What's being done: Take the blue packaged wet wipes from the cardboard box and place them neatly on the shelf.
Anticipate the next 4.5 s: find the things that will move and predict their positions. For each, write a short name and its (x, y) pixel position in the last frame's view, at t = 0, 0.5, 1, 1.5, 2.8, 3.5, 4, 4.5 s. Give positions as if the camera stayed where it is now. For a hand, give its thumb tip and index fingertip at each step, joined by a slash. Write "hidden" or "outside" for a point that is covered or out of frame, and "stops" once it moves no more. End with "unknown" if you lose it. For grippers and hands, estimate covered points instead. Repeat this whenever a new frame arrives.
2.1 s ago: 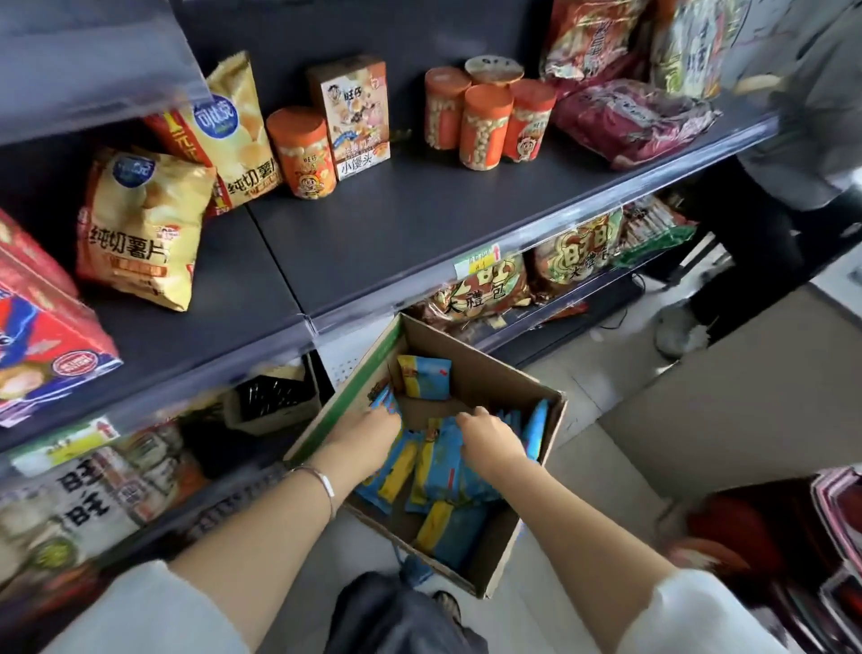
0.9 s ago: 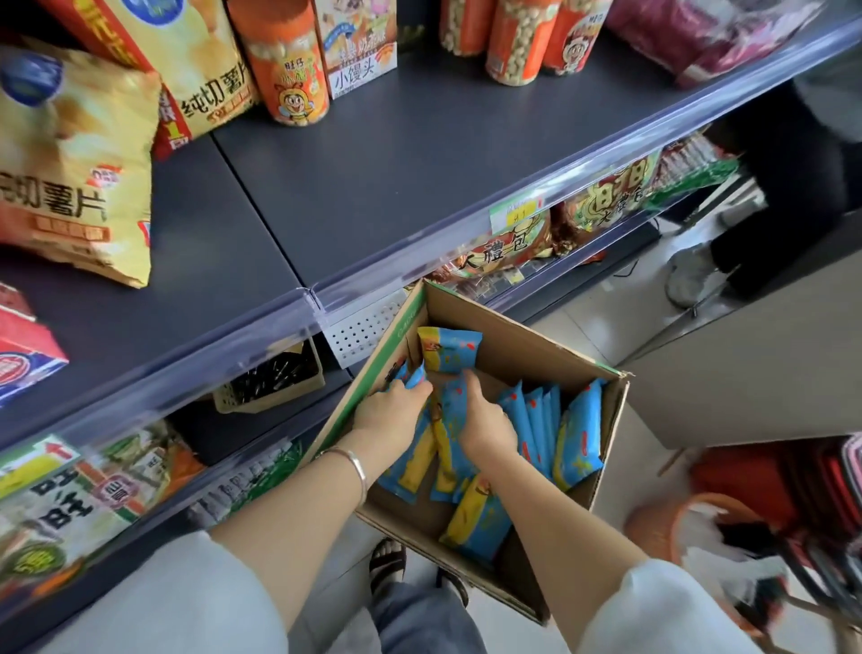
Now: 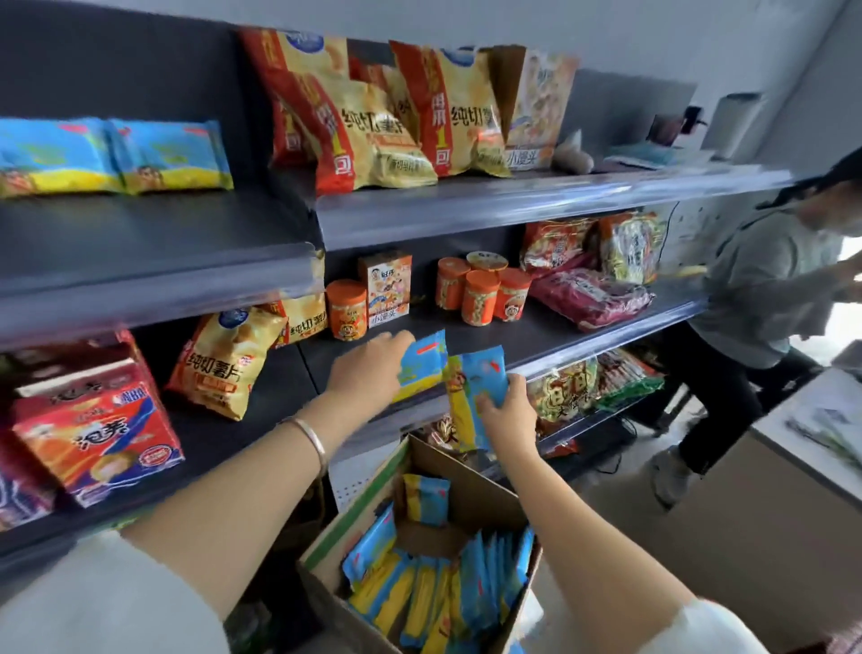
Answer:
blue and yellow wet wipes pack: (419, 365) (270, 186) outside (30, 161) (46, 160) stops
blue and yellow wet wipes pack: (475, 395) (377, 197) (114, 123) (167, 165) stops
left hand: (391, 360)/(406, 341) (221, 166)/(236, 117) outside (13, 141)/(27, 118) (110, 145)/(117, 128) (412, 316)/(412, 294) (416, 461)/(421, 447) (412, 486)/(430, 473)
right hand: (482, 395)/(493, 386) (392, 203)/(412, 161) (127, 106)/(118, 58) (153, 149)/(139, 130) (161, 153)/(164, 127) (458, 345)/(465, 320) (484, 501)/(484, 478) (468, 543)/(471, 530)

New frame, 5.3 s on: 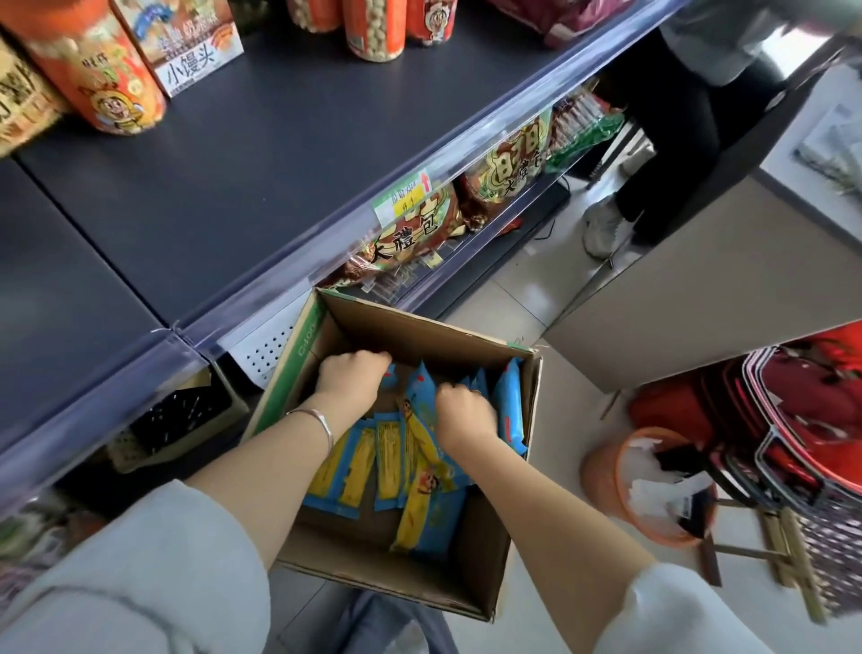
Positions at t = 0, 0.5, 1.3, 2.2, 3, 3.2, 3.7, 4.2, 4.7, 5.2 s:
blue and yellow wet wipes pack: (388, 376) (354, 358) outside hidden hidden hidden hidden hidden hidden hidden
blue and yellow wet wipes pack: (422, 411) (415, 366) (337, 179) hidden hidden hidden hidden hidden hidden hidden
left hand: (366, 369)/(382, 362) (347, 339)/(331, 347) unknown
right hand: (454, 412)/(449, 394) (439, 366)/(437, 351) (393, 168)/(411, 142) unknown

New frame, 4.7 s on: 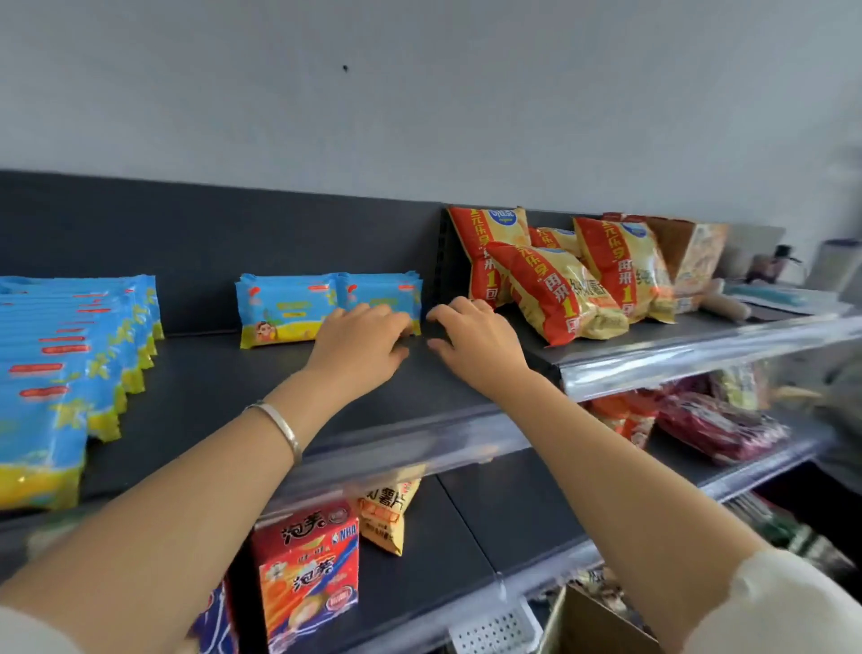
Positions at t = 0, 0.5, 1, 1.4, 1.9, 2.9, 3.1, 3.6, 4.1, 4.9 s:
blue and yellow wet wipes pack: hidden outside outside outside outside outside outside outside outside (627, 635)
left hand: (412, 339)/(407, 325) (614, 479)/(605, 462) (731, 622)/(715, 601) outside/(658, 653) outside outside outside outside outside (599, 619)/(592, 611)
right hand: (427, 339)/(431, 314) (627, 486)/(632, 466) outside/(732, 624) outside outside outside outside outside outside outside

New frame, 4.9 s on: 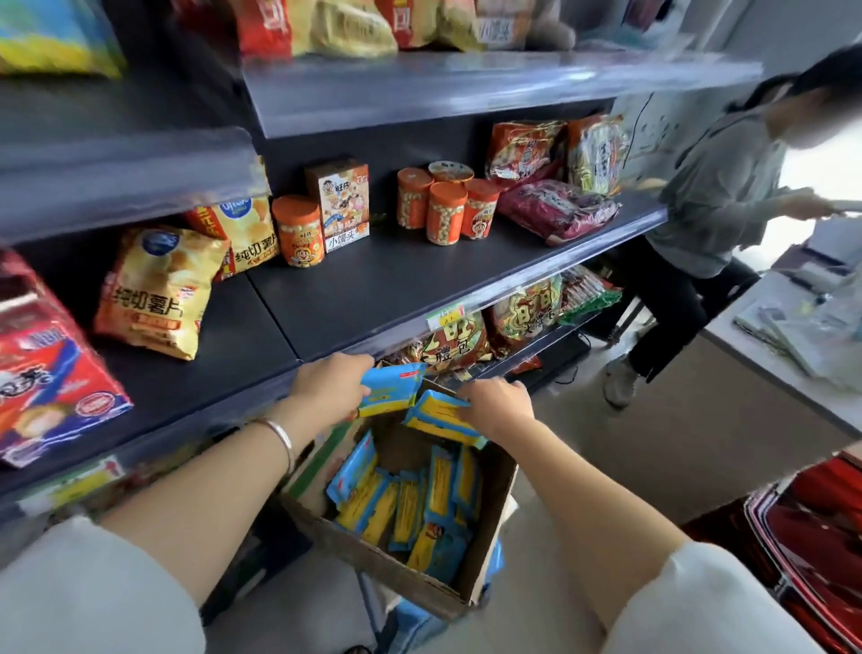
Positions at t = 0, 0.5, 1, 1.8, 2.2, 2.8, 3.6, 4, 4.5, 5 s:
blue and yellow wet wipes pack: (389, 387) (175, 127) outside outside outside outside outside outside outside outside
blue and yellow wet wipes pack: (444, 418) (324, 212) outside (23, 48) (49, 64) (0, 51) (26, 23) stops
left hand: (368, 380)/(363, 374) (152, 124)/(141, 105) outside outside outside outside outside outside outside (265, 107)/(265, 71)
right hand: (461, 403)/(457, 397) (345, 179)/(348, 173) outside outside outside outside/(24, 10) (12, 5)/outside (34, 12)/outside (62, 24)/outside (329, 127)/(340, 96)

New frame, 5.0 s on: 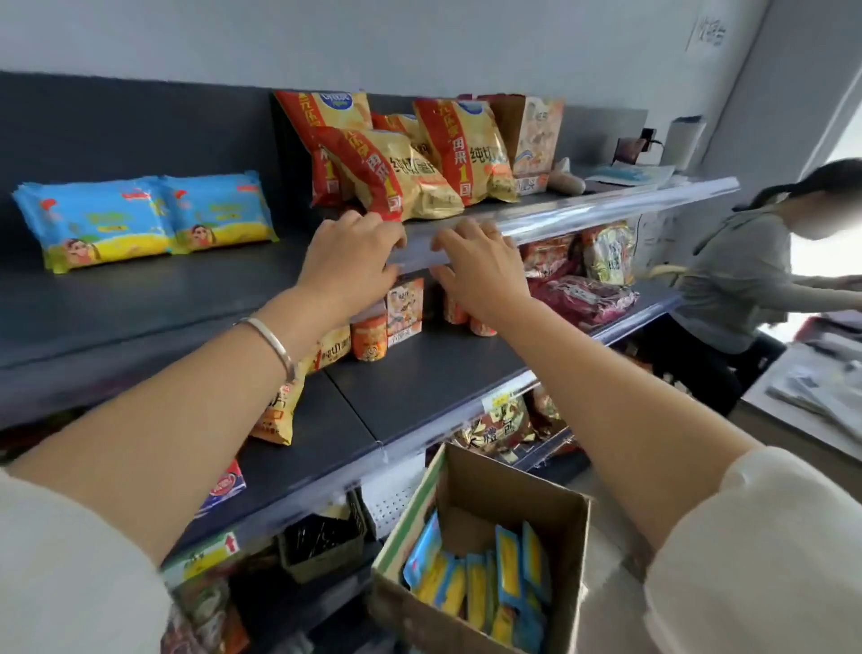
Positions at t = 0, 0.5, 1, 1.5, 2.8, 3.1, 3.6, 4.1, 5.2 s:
blue and yellow wet wipes pack: (423, 549) (423, 549) (423, 549) hidden (469, 519) (444, 479) (354, 312) (46, 177) (86, 230)
blue and yellow wet wipes pack: (508, 566) (508, 566) (508, 566) hidden (522, 522) (503, 464) (419, 305) (225, 187) (216, 226)
left hand: (400, 258)/(399, 237) (477, 438)/(474, 422) (466, 486)/(467, 476) (429, 528)/(443, 527) (447, 505)/(461, 482) (441, 465)/(433, 433) (339, 293)/(321, 273) (24, 150)/(2, 102) (127, 224)/(129, 178)
right hand: (436, 266)/(441, 245) (527, 435)/(521, 415) (513, 509)/(510, 496) (490, 560)/(495, 530) (542, 527)/(536, 508) (529, 463)/(515, 441) (449, 298)/(441, 278) (252, 180)/(244, 146) (199, 211)/(169, 178)

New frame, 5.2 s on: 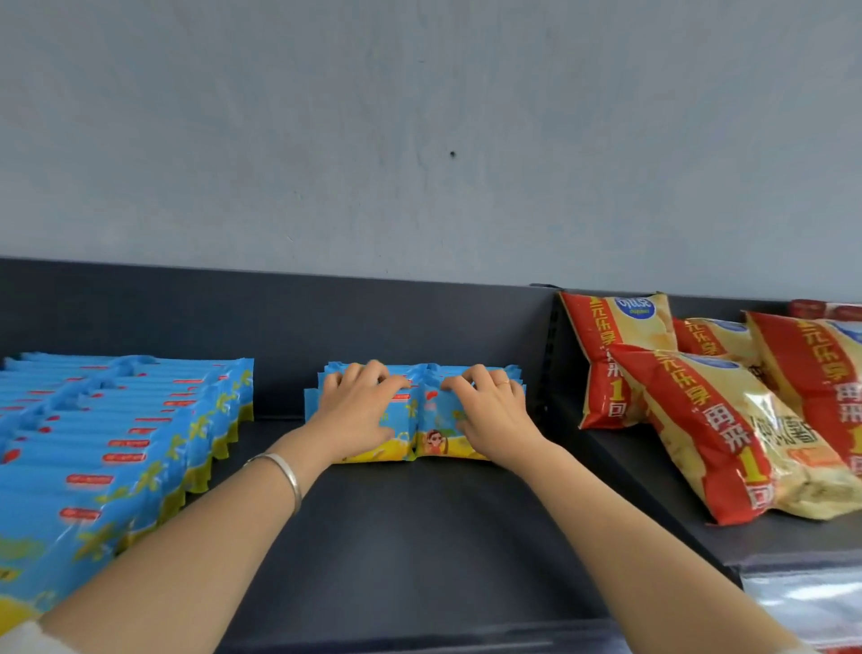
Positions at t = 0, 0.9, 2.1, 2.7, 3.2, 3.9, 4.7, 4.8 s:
left hand: (393, 418)/(409, 372) (461, 447)/(466, 413) outside outside outside outside outside outside
right hand: (459, 414)/(442, 375) (495, 457)/(497, 418) outside outside outside outside outside outside

